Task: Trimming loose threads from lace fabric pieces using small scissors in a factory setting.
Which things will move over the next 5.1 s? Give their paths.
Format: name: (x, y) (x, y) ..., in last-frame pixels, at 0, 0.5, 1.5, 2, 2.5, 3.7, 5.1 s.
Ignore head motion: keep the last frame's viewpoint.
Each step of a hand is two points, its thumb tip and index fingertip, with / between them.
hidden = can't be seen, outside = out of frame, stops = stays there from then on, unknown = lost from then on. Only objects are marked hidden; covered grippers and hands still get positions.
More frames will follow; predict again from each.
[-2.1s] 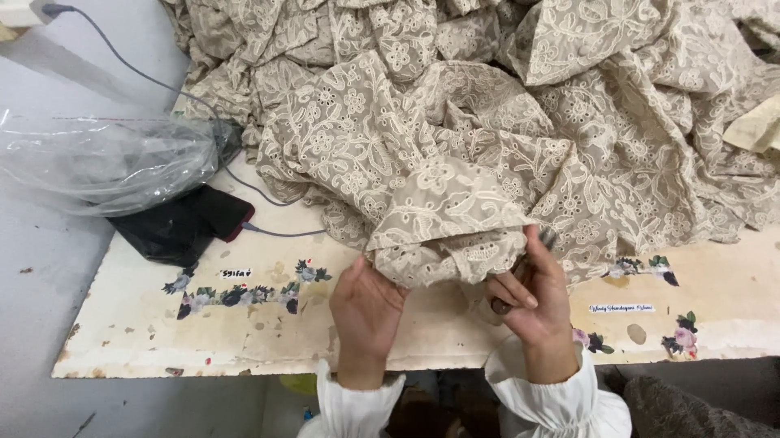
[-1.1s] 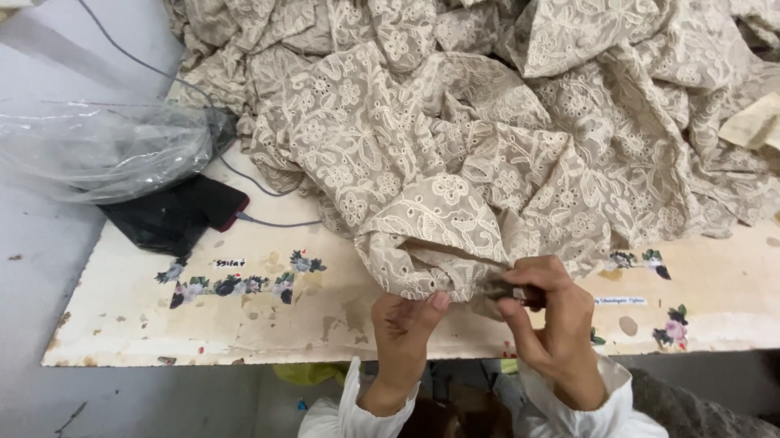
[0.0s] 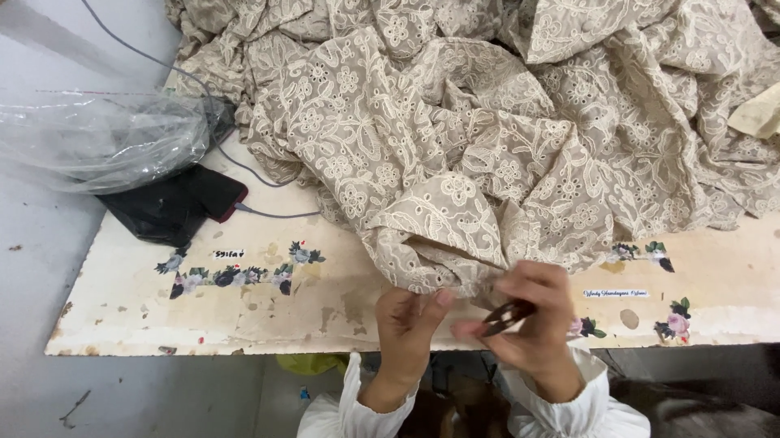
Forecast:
small dark thread snips: (507, 316) (510, 301) (506, 306) (530, 359) (510, 323) (507, 329) (469, 302)
left hand: (447, 292)/(418, 326) (453, 289)/(449, 305) (445, 285)/(432, 287) (440, 284)/(430, 280) (442, 290)/(444, 280) (438, 297)/(441, 292) (449, 304)/(443, 302)
right hand: (472, 318)/(504, 284) (471, 278)/(468, 273) (467, 290)/(471, 277) (481, 340)/(484, 321) (458, 325)/(475, 294) (475, 301)/(484, 291) (464, 309)/(476, 300)

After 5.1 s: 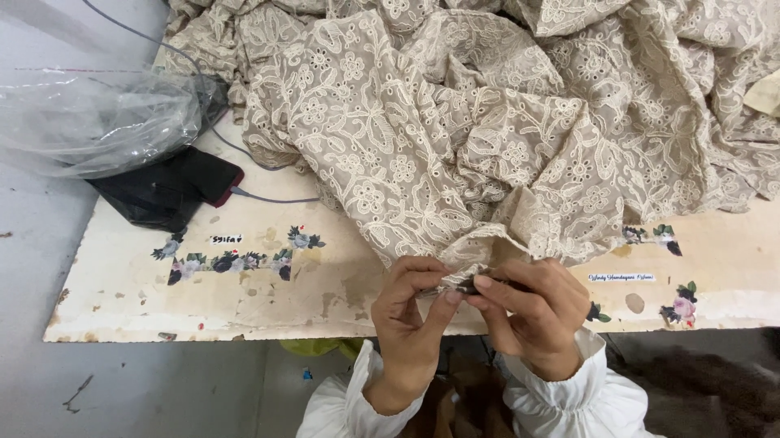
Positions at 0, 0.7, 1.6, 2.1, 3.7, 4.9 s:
beige lace garment: (417, 164) (415, 171) (416, 169) (420, 171) (393, 162) (415, 210)
small dark thread snips: (478, 285) (586, 300) (541, 304) (536, 327) (581, 189) (479, 309)
left hand: (457, 287)/(450, 285) (406, 302)/(383, 293) (424, 280)/(415, 272) (438, 282)/(437, 298) (326, 185)/(287, 139) (435, 176)/(429, 188)
right hand: (471, 292)/(485, 283) (547, 291)/(534, 293) (526, 263)/(524, 257) (485, 318)/(495, 279) (585, 190)/(601, 160) (479, 314)/(455, 283)

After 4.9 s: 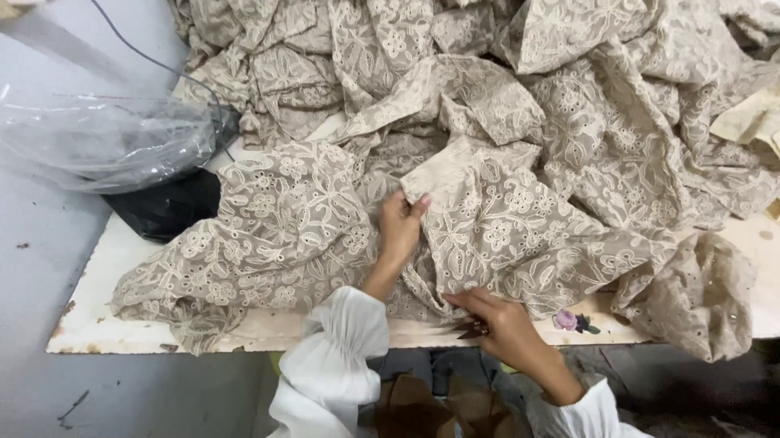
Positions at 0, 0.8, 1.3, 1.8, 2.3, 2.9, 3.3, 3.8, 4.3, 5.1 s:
beige lace garment: (408, 231) (438, 239) (440, 231) (430, 223) (453, 221) (455, 228) (455, 229) (449, 223) (449, 225) (442, 227)
small dark thread snips: (470, 326) (564, 270) outside (620, 115) (584, 310) (537, 281) (536, 282) (578, 337) (556, 303) (494, 301)
left hand: (427, 200)/(422, 211) (495, 288)/(499, 287) (488, 274)/(484, 244) (418, 250)/(451, 228) (452, 275)/(463, 244) (438, 322)/(483, 258) (435, 328)/(476, 264) (390, 283)/(456, 255) (400, 293)/(465, 241) (404, 281)/(476, 237)
right hand: (470, 332)/(447, 300) (530, 253)/(521, 249) (774, 110)/outside (602, 117)/(605, 92) (537, 288)/(530, 285) (518, 285)/(544, 264) (524, 290)/(541, 278) (540, 324)/(555, 322) (539, 303)/(557, 301) (483, 317)/(498, 299)

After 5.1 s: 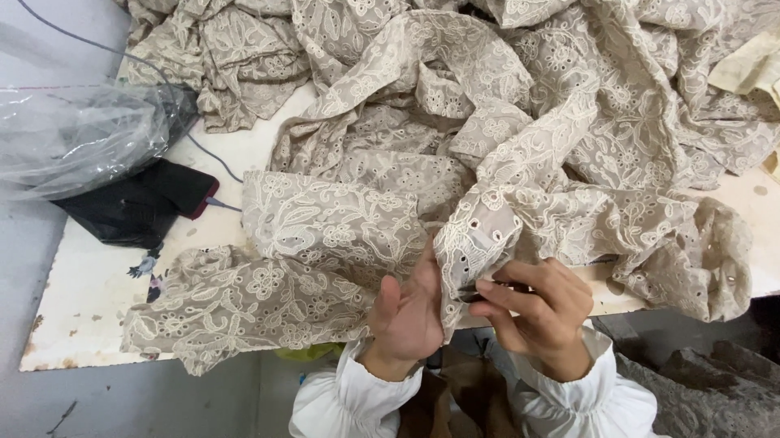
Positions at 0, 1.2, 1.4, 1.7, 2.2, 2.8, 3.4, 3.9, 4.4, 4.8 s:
beige lace garment: (424, 213) (421, 210) (425, 207) (429, 208) (423, 220) (399, 225) (375, 220) (421, 132) (418, 162) (439, 175)
small dark thread snips: (485, 290) (563, 239) (585, 238) (519, 301) (604, 209) (564, 193) (541, 201) (653, 157) (613, 225) (612, 232)
left hand: (385, 277)/(463, 219) (431, 258)/(427, 226) (426, 259)/(381, 211) (437, 276)/(395, 216) (362, 231)/(349, 240) (385, 240)/(380, 226) (199, 109)/(194, 92) (302, 180)/(266, 148) (311, 236)/(285, 215) (319, 293)/(334, 276)
right hand: (473, 307)/(489, 287) (523, 229)/(516, 237) (537, 220)/(538, 202) (485, 262)/(489, 256) (555, 217)/(545, 218) (512, 179)/(502, 162) (515, 234)/(508, 230) (656, 123)/(643, 134) (617, 198)/(595, 207) (620, 205)/(597, 209)

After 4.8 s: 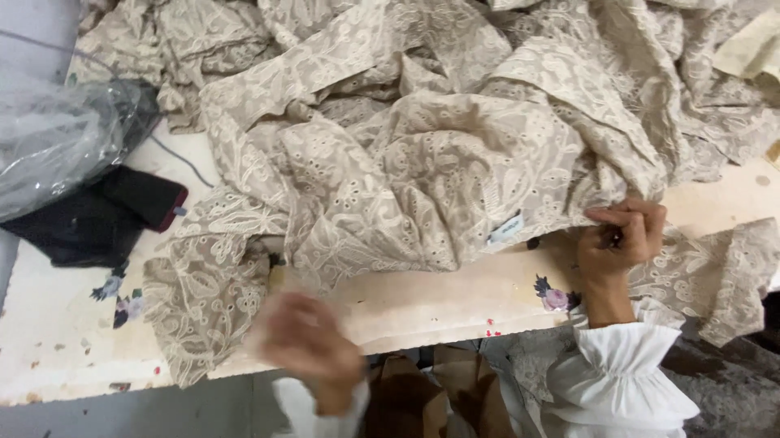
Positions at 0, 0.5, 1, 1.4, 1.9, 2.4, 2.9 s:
beige lace garment: (427, 176) (417, 198) (411, 220) (401, 224) (402, 219) (400, 223) (397, 222)
small dark thread snips: (613, 237) (527, 309) (532, 322) (539, 298) (512, 337) (484, 329) (489, 333)
left hand: (293, 328)/(310, 306) (425, 269)/(424, 247) (428, 340)/(437, 338) (453, 318)/(425, 280) (449, 324)/(411, 279) (455, 333)/(405, 279) (457, 333)/(443, 301)
right hand: (621, 208)/(596, 212) (502, 317)/(495, 290) (487, 318)/(489, 317) (483, 309)/(482, 300) (509, 341)/(506, 316) (469, 337)/(483, 313) (458, 321)/(463, 301)

